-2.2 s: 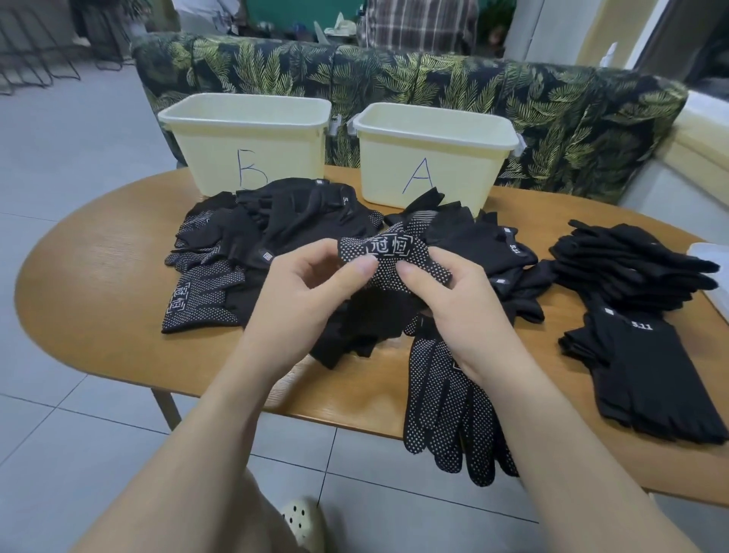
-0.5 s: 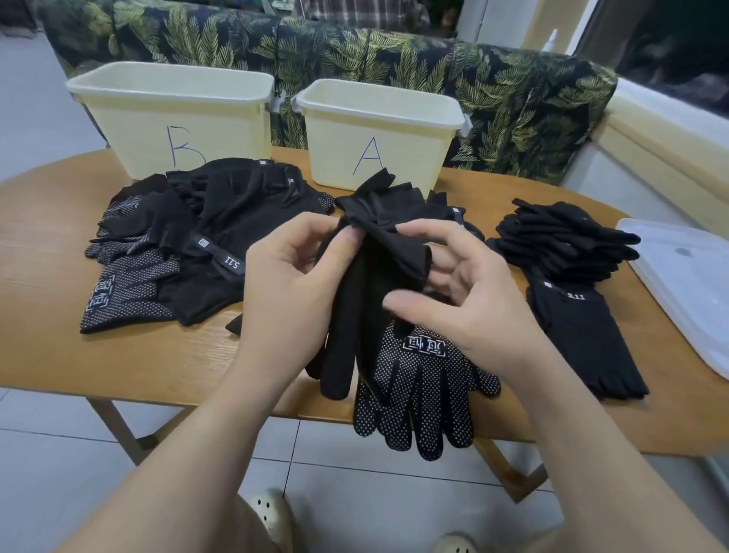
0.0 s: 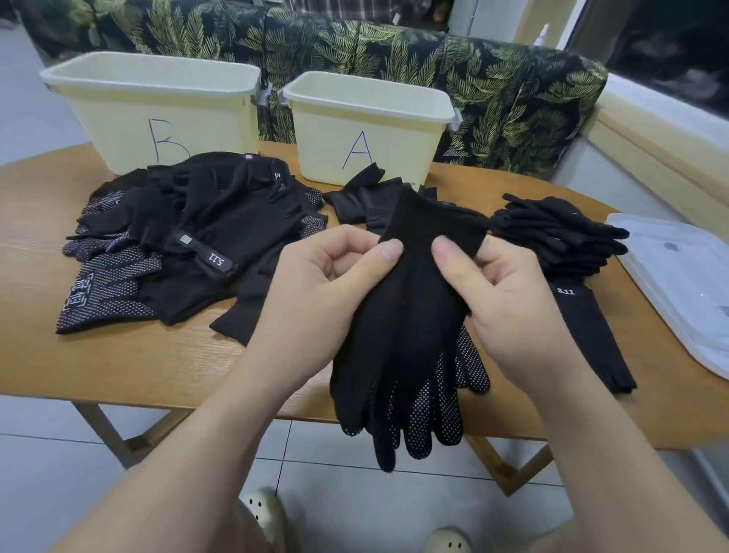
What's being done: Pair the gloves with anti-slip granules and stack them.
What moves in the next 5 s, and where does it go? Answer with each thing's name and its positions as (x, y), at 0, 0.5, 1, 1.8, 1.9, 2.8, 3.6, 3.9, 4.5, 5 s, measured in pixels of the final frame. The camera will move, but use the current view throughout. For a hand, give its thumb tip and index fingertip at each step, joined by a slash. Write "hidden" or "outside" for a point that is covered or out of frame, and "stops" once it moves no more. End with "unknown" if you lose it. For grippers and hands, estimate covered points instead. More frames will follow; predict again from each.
black glove with white grip dots: (404, 319) (420, 344) (414, 345) (414, 346) (413, 347) (417, 352) (412, 355) (414, 357) (413, 350) (411, 346)
left hand: (390, 251)/(391, 270) (394, 323)/(383, 327) (380, 313)/(368, 329) (383, 317)/(374, 330) (382, 321)/(372, 330) (408, 309)/(416, 303) (423, 289)/(413, 283) (422, 288)/(415, 281) (417, 282)/(410, 276) (408, 280)/(401, 277)
right hand: (440, 248)/(415, 244) (442, 286)/(458, 315) (445, 286)/(444, 303) (449, 283)/(451, 291) (447, 289)/(450, 295) (467, 321)/(473, 307) (484, 350)/(485, 349) (485, 351)/(488, 347) (455, 381)/(474, 400) (458, 388)/(479, 418)

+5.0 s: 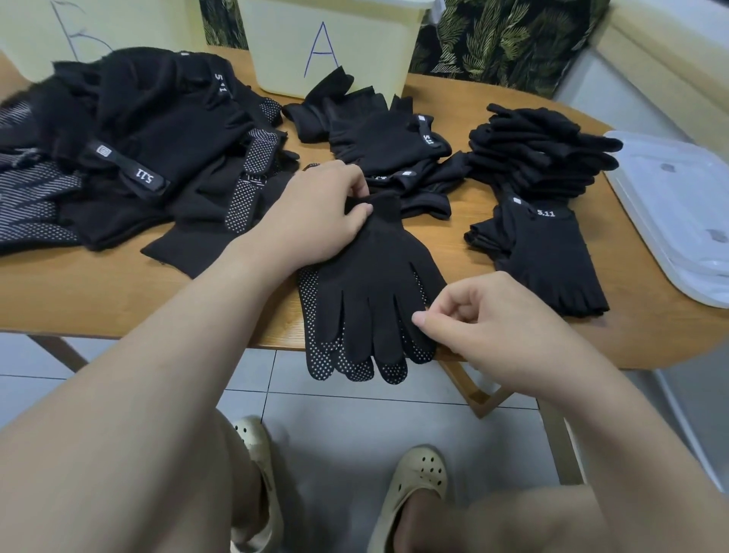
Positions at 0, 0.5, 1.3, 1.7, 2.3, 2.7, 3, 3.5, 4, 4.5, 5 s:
right hand: (414, 312)/(434, 342) (422, 332)/(448, 352) (394, 378)/(404, 388) (338, 393)/(359, 354) (373, 357)/(375, 359) (364, 377)/(367, 361) (370, 363)/(374, 350) (374, 355)/(372, 359) (350, 370)/(359, 359) (335, 336)/(337, 337) (335, 335)/(350, 353)

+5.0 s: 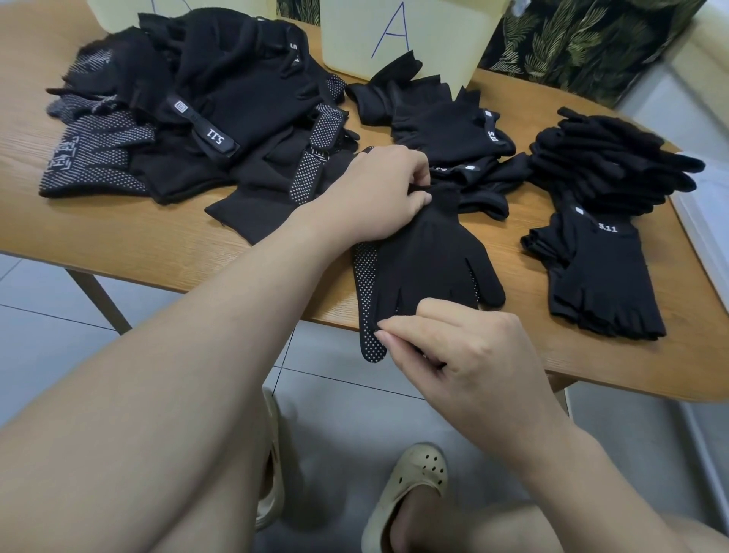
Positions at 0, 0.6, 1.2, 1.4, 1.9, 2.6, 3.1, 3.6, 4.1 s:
black glove with white grip dots: (429, 258) (409, 260) (423, 243) (431, 225) (441, 255) (454, 273) (444, 276) (430, 278) (432, 292)
left hand: (428, 190)/(421, 183) (436, 180)/(426, 176) (426, 191)/(424, 179) (426, 166)/(422, 154) (435, 204)/(443, 191) (429, 303)/(434, 290) (439, 291)/(422, 293) (416, 295)/(402, 261) (431, 258)/(418, 240)
right hand: (391, 319)/(399, 339) (426, 281)/(425, 232) (421, 318)/(413, 258) (426, 310)/(421, 260) (481, 284)/(466, 256) (498, 267)/(490, 266) (466, 270)/(456, 244) (458, 293)/(457, 234) (466, 269)/(462, 250)

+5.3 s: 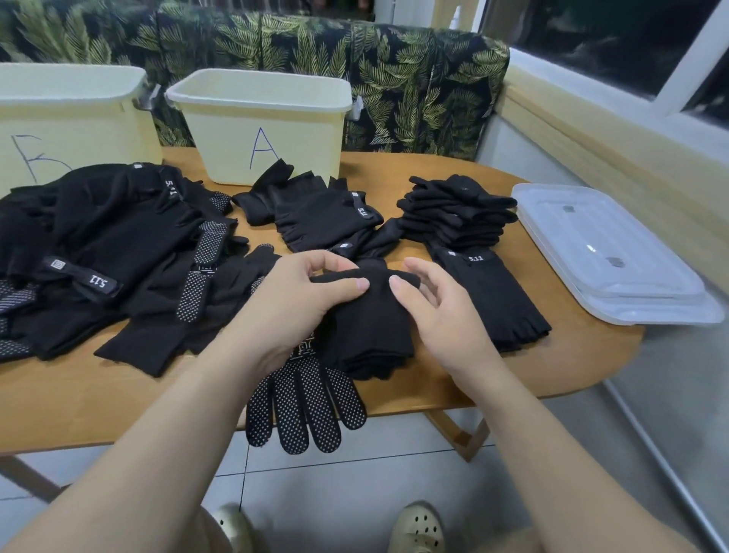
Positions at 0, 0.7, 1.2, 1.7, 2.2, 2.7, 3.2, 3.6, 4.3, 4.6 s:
black glove with white grip dots: (367, 322) (423, 324) (441, 316) (436, 327) (444, 327) (423, 312) (408, 305) (398, 290) stops
black glove with white grip dots: (197, 276) (197, 276) (197, 276) (197, 276) (197, 276) (197, 276) (197, 276) (197, 276) (206, 241) (199, 245)
left hand: (366, 283)/(361, 276) (416, 290)/(412, 278) (421, 276)/(424, 259) (413, 298)/(408, 282) (412, 321)/(410, 293) (400, 376)/(414, 319) (361, 355)/(352, 292) (362, 368)/(352, 302) (247, 294)/(237, 274) (215, 253)/(210, 255)
right hand: (392, 282)/(400, 258) (441, 317)/(444, 281) (441, 317)/(425, 282) (450, 325)/(441, 312) (468, 308)/(466, 295) (420, 342)/(416, 299) (405, 331)/(408, 285) (398, 309)/(404, 272) (273, 283)/(265, 270) (257, 294)/(258, 259)

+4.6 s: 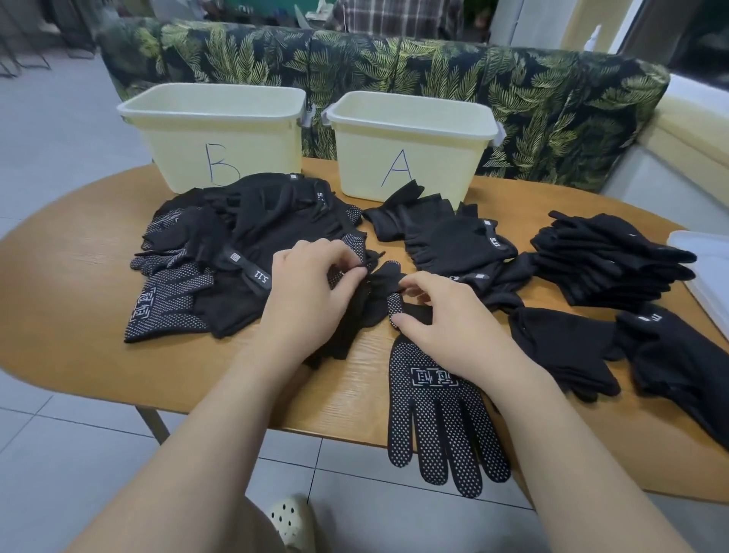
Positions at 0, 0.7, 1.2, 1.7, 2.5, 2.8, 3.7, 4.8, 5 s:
black glove with white grip dots: (353, 260) (323, 284) (416, 303) (432, 305) (481, 386) (481, 398) (449, 386) (448, 408) (448, 417)
left hand: (363, 268)/(358, 270) (323, 236)/(318, 234) (322, 245)/(322, 253) (407, 287)/(400, 293) (439, 369)/(443, 375) (443, 334)/(442, 348) (412, 340)/(403, 354) (370, 305)/(374, 291) (395, 299)/(398, 299)
right hand: (393, 313)/(395, 278) (304, 329)/(310, 328) (425, 283)/(423, 275) (478, 280)/(465, 258) (513, 315)/(483, 310) (494, 329)/(473, 336) (464, 323)/(466, 333) (455, 342)/(463, 348) (455, 349)/(464, 357)

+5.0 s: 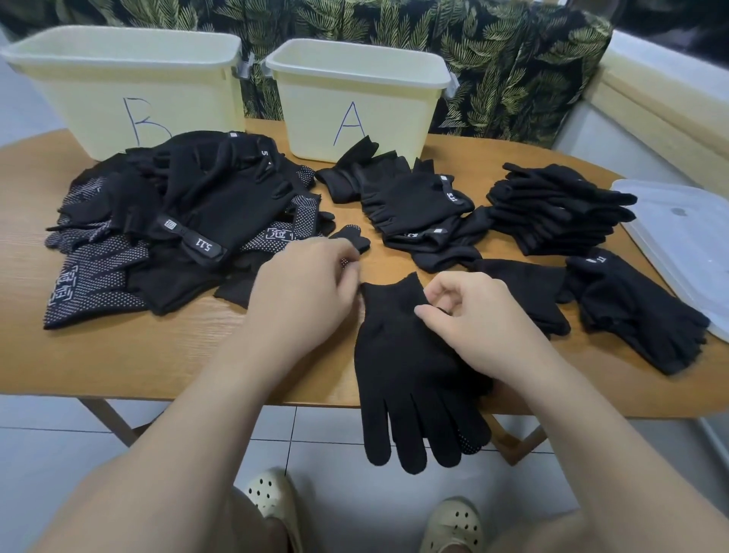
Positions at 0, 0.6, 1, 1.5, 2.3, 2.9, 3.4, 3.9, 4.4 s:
black glove with white grip dots: (467, 439) (467, 439) (467, 439) (467, 439) (451, 425) (439, 415) (442, 399) stops
black glove with white grip dots: (412, 371) (413, 366) (414, 368) (414, 370) (423, 375) (423, 346) (427, 339) stops
left hand: (353, 258)/(356, 259) (390, 286)/(378, 287) (390, 280)/(391, 280) (416, 288)/(412, 278) (428, 302)/(428, 294) (429, 305)/(399, 257) (448, 309)/(396, 251) (447, 312)/(397, 248) (449, 316)/(396, 249)
right hand: (416, 305)/(425, 311) (424, 303)/(430, 299) (468, 331)/(470, 321) (486, 349)/(481, 335) (488, 360)/(484, 350) (460, 348)/(477, 365) (471, 346)/(494, 369) (471, 349)/(496, 374) (486, 356)/(504, 378)

